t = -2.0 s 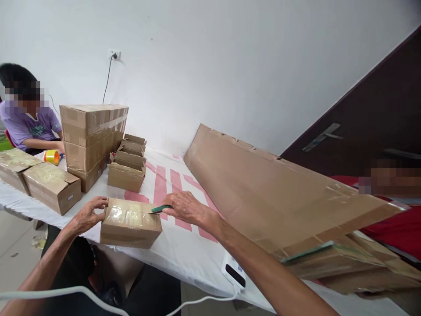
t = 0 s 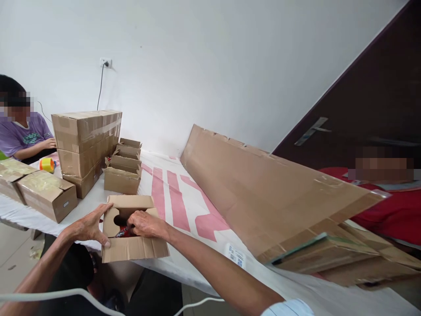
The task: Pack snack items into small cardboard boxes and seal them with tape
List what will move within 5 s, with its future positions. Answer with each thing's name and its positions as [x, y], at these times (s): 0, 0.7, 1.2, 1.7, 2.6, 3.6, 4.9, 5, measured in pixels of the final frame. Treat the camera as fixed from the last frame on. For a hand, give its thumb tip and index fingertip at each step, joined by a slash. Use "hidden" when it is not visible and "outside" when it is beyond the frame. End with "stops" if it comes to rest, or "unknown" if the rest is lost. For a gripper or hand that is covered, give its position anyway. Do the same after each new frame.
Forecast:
small cardboard box: [133, 231] [140, 230] [140, 231] [140, 231] [140, 231] [153, 229] [149, 189] [149, 188]
red snack packet: [125, 232] [143, 197] [120, 186] [130, 183] [133, 177] [124, 183] [121, 179] [121, 179]
left hand: [110, 246]/[117, 204] [119, 228]/[116, 194] [127, 195]/[124, 186] [124, 186]/[127, 188] [127, 180]/[127, 184] [120, 180]/[119, 179] [118, 182]/[113, 181] [117, 186]/[112, 185]
right hand: [134, 231]/[130, 233] [147, 189]/[145, 193] [136, 181]/[138, 174] [138, 182]/[135, 182] [140, 175]/[139, 178] [156, 210]/[154, 201] [155, 176]/[153, 175] [155, 176]/[153, 174]

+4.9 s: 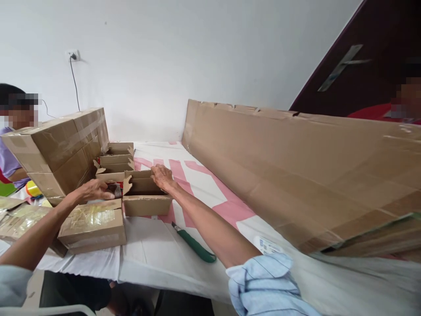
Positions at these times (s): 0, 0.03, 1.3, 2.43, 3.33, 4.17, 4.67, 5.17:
green utility knife: [195, 245] [195, 245] [195, 245] [188, 236] [169, 225] [124, 233] [121, 234] [162, 230]
small cardboard box: [147, 193] [147, 193] [120, 186] [119, 181] stops
small cardboard box: [93, 226] [93, 226] [93, 226] [93, 226] [133, 246] [138, 255] stops
left hand: [111, 195]/[105, 194] [110, 200]/[104, 199] [112, 187]/[111, 188] unknown
right hand: [153, 176]/[150, 174] [152, 176]/[150, 174] [168, 182]/[164, 177] [191, 244]/[190, 244] [169, 235]/[166, 235] [125, 235]/[127, 242] [122, 233]/[125, 240] [164, 228]/[172, 240]

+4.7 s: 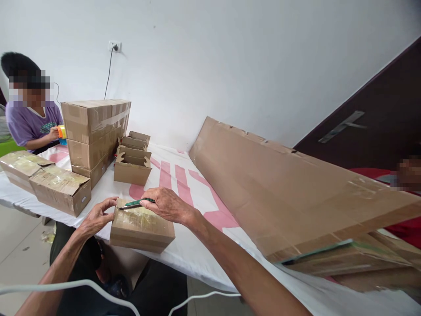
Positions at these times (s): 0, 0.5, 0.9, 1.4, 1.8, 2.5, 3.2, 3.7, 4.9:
green utility knife: [138, 203] [172, 209] [190, 217] [184, 229] [186, 230] [190, 230] stops
yellow snack box: hidden hidden [143, 215] [143, 215] [140, 216] [161, 195] [141, 164] [141, 166] [145, 156]
left hand: [121, 214]/[121, 210] [117, 214]/[120, 209] [120, 218]/[123, 198] [119, 234]/[125, 193] [122, 236]/[126, 196] [127, 220]/[126, 190] [129, 172]/[124, 171] [135, 177]/[127, 173] [135, 164]/[131, 154]
right hand: [142, 201]/[141, 208] [175, 205]/[179, 215] [193, 221]/[189, 218] [180, 217]/[179, 213] [150, 226]/[149, 218] [171, 191]/[172, 183] [148, 177]/[150, 166] [144, 177]/[146, 166] [152, 182]/[155, 166]

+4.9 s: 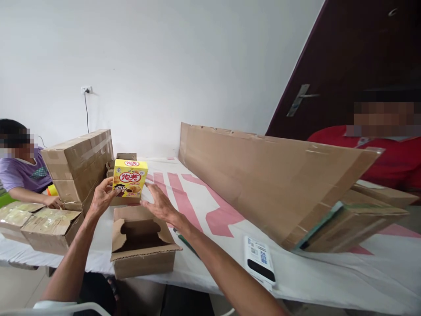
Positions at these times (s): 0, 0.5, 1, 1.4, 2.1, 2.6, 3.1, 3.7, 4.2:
green utility knife: [187, 244] [187, 244] [187, 244] [187, 244] [187, 244] [184, 237] [185, 240] [187, 241] [179, 226]
small cardboard box: [143, 246] [145, 242] [143, 212] [136, 207] [122, 202] [122, 191] stops
yellow snack box: [130, 179] [128, 195] [127, 190] [121, 187] hidden hidden hidden hidden hidden
small cardboard box: [54, 230] [54, 230] [54, 230] [54, 230] [54, 230] [54, 230] [54, 230] [109, 247] [133, 242]
left hand: [121, 190]/[118, 180] [127, 201]/[122, 197] [127, 201]/[123, 199] [110, 200]/[108, 196] [120, 205]/[122, 195] [122, 193]/[123, 184] [114, 197]/[120, 181] [93, 252]/[102, 221] [119, 236]/[115, 221]
right hand: [142, 202]/[141, 186] [155, 218]/[152, 208] [153, 198]/[151, 193] [147, 193]/[144, 187] [163, 208]/[161, 199] [184, 242]/[183, 233] [187, 245]/[188, 246] [189, 245]/[189, 245] [179, 229]/[178, 231]

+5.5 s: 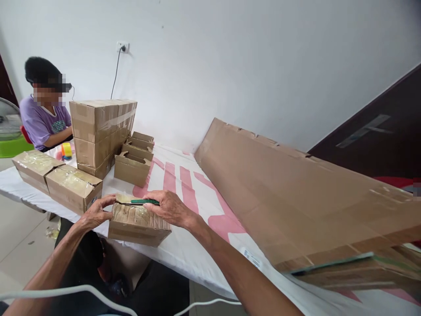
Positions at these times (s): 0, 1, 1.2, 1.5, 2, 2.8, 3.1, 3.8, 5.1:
green utility knife: [143, 202] [185, 207] [192, 207] [181, 205] [179, 203] [202, 244] stops
small cardboard box: [139, 223] [142, 219] [143, 220] [147, 221] [147, 216] [147, 217] [146, 217] [150, 222] [161, 228]
green and white drink carton: hidden hidden hidden hidden hidden [143, 221] [143, 221] [143, 221] [167, 187]
left hand: [113, 217]/[124, 203] [110, 214]/[123, 203] [109, 214]/[122, 203] [111, 215]/[125, 203] [111, 215]/[126, 198] [122, 225]/[124, 189] [123, 228]/[127, 190] [123, 213]/[126, 198] [144, 206]/[142, 195]
right hand: [146, 204]/[140, 204] [187, 208]/[185, 212] [191, 207]/[185, 210] [178, 206]/[172, 207] [173, 204]/[174, 207] [178, 217]/[174, 213] [144, 218]/[151, 226] [162, 227]/[166, 226] [166, 189]/[161, 188]

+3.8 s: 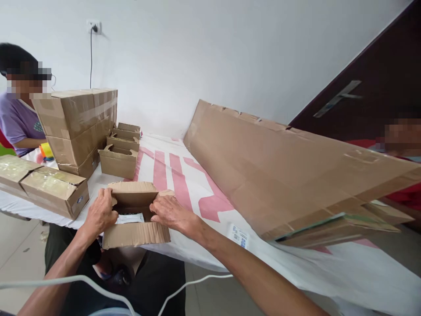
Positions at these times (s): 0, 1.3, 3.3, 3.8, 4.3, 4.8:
small cardboard box: [136, 217] [148, 221] [147, 217] [147, 217] [149, 220] [151, 220]
green and white drink carton: [130, 219] [148, 180] [145, 147] [132, 157] [112, 176] [121, 176]
left hand: [110, 212]/[113, 195] [131, 201]/[129, 190] [143, 165]/[145, 148] [137, 173]/[134, 162] [115, 185]/[112, 180] [112, 177]/[116, 175]
right hand: [152, 218]/[156, 217] [148, 182]/[144, 181] [146, 159]/[146, 139] [153, 183]/[150, 162] [173, 203]/[169, 204] [173, 204]/[173, 207]

